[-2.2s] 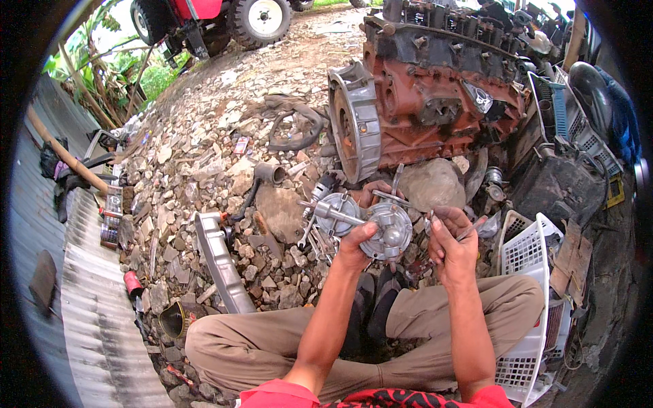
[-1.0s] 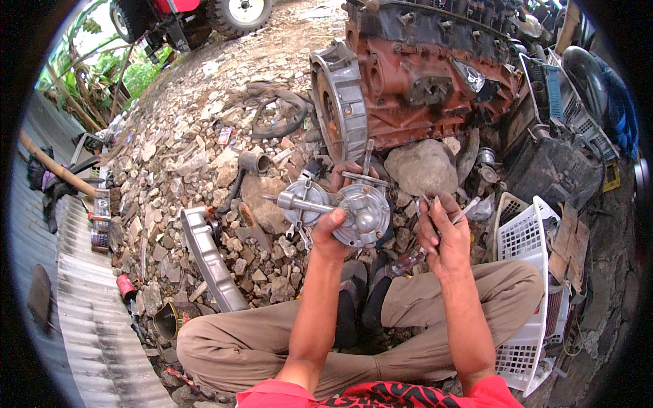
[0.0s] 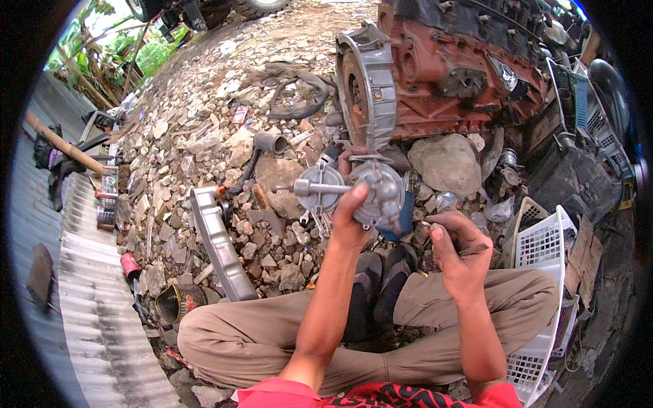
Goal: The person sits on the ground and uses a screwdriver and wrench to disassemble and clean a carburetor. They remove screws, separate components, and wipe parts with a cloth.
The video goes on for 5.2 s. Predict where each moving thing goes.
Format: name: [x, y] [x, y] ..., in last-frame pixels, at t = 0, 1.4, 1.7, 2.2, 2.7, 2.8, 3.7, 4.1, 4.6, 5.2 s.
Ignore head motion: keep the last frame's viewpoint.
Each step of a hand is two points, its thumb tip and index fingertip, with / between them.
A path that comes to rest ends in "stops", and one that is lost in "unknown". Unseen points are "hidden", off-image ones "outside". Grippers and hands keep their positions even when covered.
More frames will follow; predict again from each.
silver metal carburetor: [354, 192] [259, 200] [267, 209] [291, 237] [290, 241] [289, 242] [283, 241] [282, 245] [288, 241] [289, 236]
small thin wrench: hidden [297, 189] [318, 174] [357, 200] hidden hidden hidden hidden hidden hidden
silver open-end wrench: hidden hidden [329, 208] [329, 208] [329, 208] [329, 208] [329, 208] [332, 207] [337, 205] [324, 195]
left hand: [361, 187]/[360, 157] [256, 188]/[269, 188] [258, 201]/[271, 196] [282, 228]/[295, 222] [278, 235]/[294, 229] [274, 236]/[292, 232] [270, 237]/[284, 229] [269, 240]/[283, 233] [273, 238]/[290, 229] [277, 229]/[293, 221]
right hand: [431, 230]/[429, 223] [292, 197]/[299, 192] [311, 189]/[316, 186] [351, 210]/[359, 195] [347, 230]/[348, 226] [345, 244]/[348, 241] [338, 254]/[346, 252] [346, 221]/[349, 216] [348, 211]/[354, 214] [342, 207]/[336, 201]

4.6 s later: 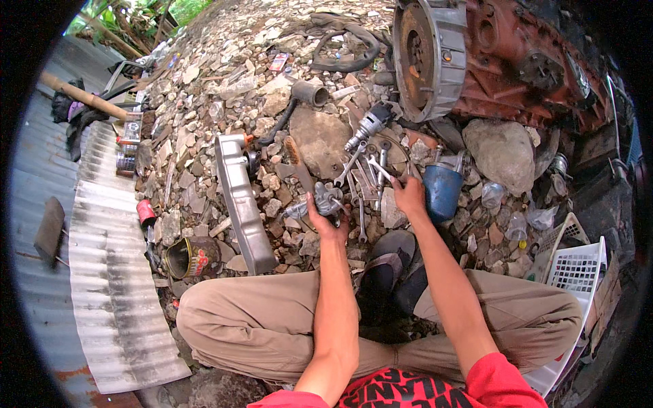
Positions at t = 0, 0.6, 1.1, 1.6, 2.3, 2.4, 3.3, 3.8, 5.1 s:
silver metal carburetor: [320, 202] [323, 196] [318, 194] [322, 195] [306, 203] [310, 202] [322, 202] stops
silver open-end wrench: [382, 170] [370, 157] [386, 136] [398, 120] [393, 175] [395, 171] stops
left hand: [304, 196]/[324, 188] [311, 187]/[330, 180] [306, 185]/[325, 177] [309, 185]/[327, 178] [292, 198]/[306, 188] [294, 198]/[309, 189] [309, 193]/[326, 189] [310, 193]/[326, 188] [311, 198]/[326, 194]
right hand: [391, 180]/[397, 184] [388, 175]/[382, 167] [404, 154]/[387, 146] [415, 150]/[383, 154] [394, 186]/[401, 178] [387, 193]/[391, 181] [369, 196]/[380, 186] [378, 204]/[385, 186] [362, 167]/[352, 159]

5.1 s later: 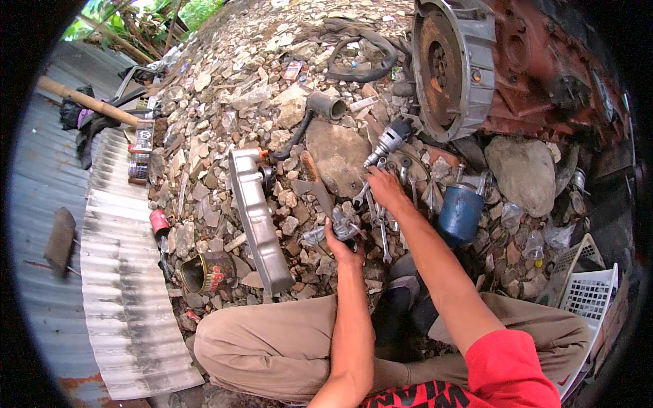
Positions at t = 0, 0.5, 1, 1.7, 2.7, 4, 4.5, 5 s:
silver metal carburetor: [337, 228] [342, 225] [340, 226] [348, 216] [356, 229] [295, 217] [299, 213] [312, 207]
silver combination wrench: [364, 190] [358, 192] [343, 175] [406, 176] [425, 244] hidden hidden hidden
left hand: [325, 220]/[340, 215] [330, 217]/[345, 211] [327, 217]/[341, 208] [338, 204]/[353, 196] [334, 235]/[375, 174] [295, 214]/[297, 182] [296, 203]/[296, 181] [294, 199]/[307, 181]
right hand: [377, 185]/[366, 177] [370, 181]/[369, 177] [358, 179]/[357, 174] [406, 176]/[404, 177] [441, 183]/[434, 182] [414, 219]/[425, 214] [422, 207]/[433, 211] [417, 228]/[428, 217]

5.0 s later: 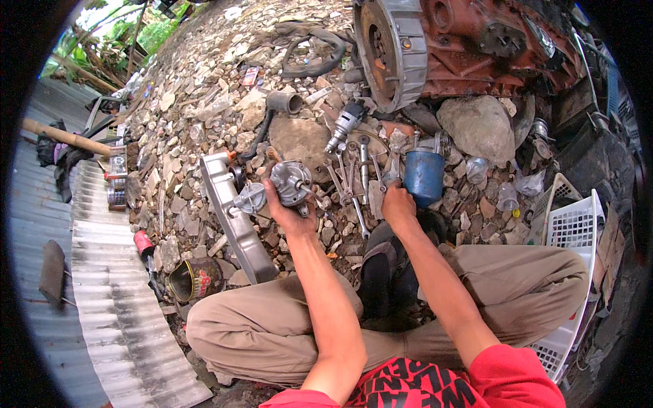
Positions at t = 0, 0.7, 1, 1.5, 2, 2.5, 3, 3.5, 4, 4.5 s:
silver metal carburetor: [281, 187] [240, 192] [239, 181] [369, 228] [385, 232] [378, 220] [366, 214] [368, 210] [376, 213] [381, 217]
screwdriver with dark handle: [393, 173] [422, 136] [411, 99] [476, 169] [490, 181] [461, 162] [460, 151] [459, 150] [459, 153] [453, 160]
left hand: [263, 181]/[274, 164] [215, 196]/[228, 163] [210, 175]/[234, 151] [361, 222]/[377, 187] [398, 240]/[391, 182] [409, 221]/[382, 199] [402, 217]/[368, 201] [398, 213]/[389, 206] [393, 205]/[402, 207] [397, 209]/[404, 213]
right hand: [388, 198]/[397, 187] [418, 133]/[431, 133] [436, 55]/[422, 71] [484, 131]/[476, 117] [497, 178]/[498, 168] [488, 136]/[464, 146] [484, 121]/[465, 142] [474, 134]/[458, 146] [469, 142]/[458, 145] [463, 151]/[454, 154]

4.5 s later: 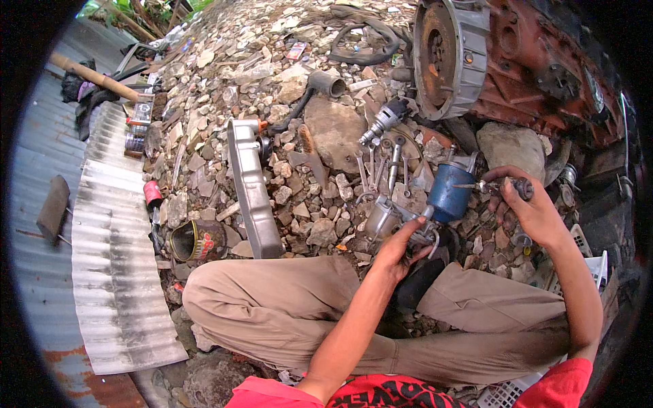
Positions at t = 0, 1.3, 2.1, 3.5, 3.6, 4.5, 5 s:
silver metal carburetor: [401, 222] [377, 233] [358, 237] [366, 264] [366, 264] [359, 246] [370, 250]
screwdriver with dark handle: [490, 187] [500, 222] [486, 233] [465, 264] [464, 264] [480, 249] [480, 257]
left hand: [419, 219]/[423, 223] [390, 252]/[388, 187] [372, 255]/[365, 187] [412, 275]/[373, 210] [412, 275]/[373, 210] [379, 262]/[363, 194] [392, 266]/[376, 196]
right hand: [500, 181]/[490, 181] [530, 259]/[510, 210] [516, 223]/[506, 221] [474, 282]/[468, 259] [473, 282]/[468, 258] [495, 264]/[478, 244] [494, 270]/[474, 251]

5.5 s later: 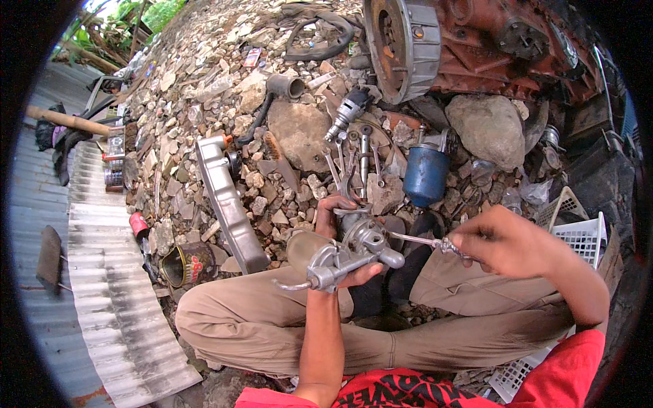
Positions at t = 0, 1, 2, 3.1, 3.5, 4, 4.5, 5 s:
silver metal carburetor: [342, 253] [350, 252] [337, 260] [334, 247] [329, 248] [335, 268] [339, 268] [355, 261]
screwdriver with dark handle: [447, 245] [438, 235] [446, 245] [463, 249] [454, 259] [460, 270] [452, 261] [446, 262]
left hand: [384, 266]/[349, 204] [394, 257]/[356, 207] [371, 270]/[326, 204] [349, 259]/[330, 198] [347, 259]/[324, 197] [377, 286]/[330, 209] [385, 285]/[340, 209] [401, 275]/[359, 213]
right hand: [460, 249]/[458, 247] [451, 250]/[452, 231] [463, 272]/[447, 237] [470, 252]/[442, 235] [452, 264]/[426, 238] [456, 274]/[424, 244] [456, 270]/[425, 239] [443, 276]/[418, 241]

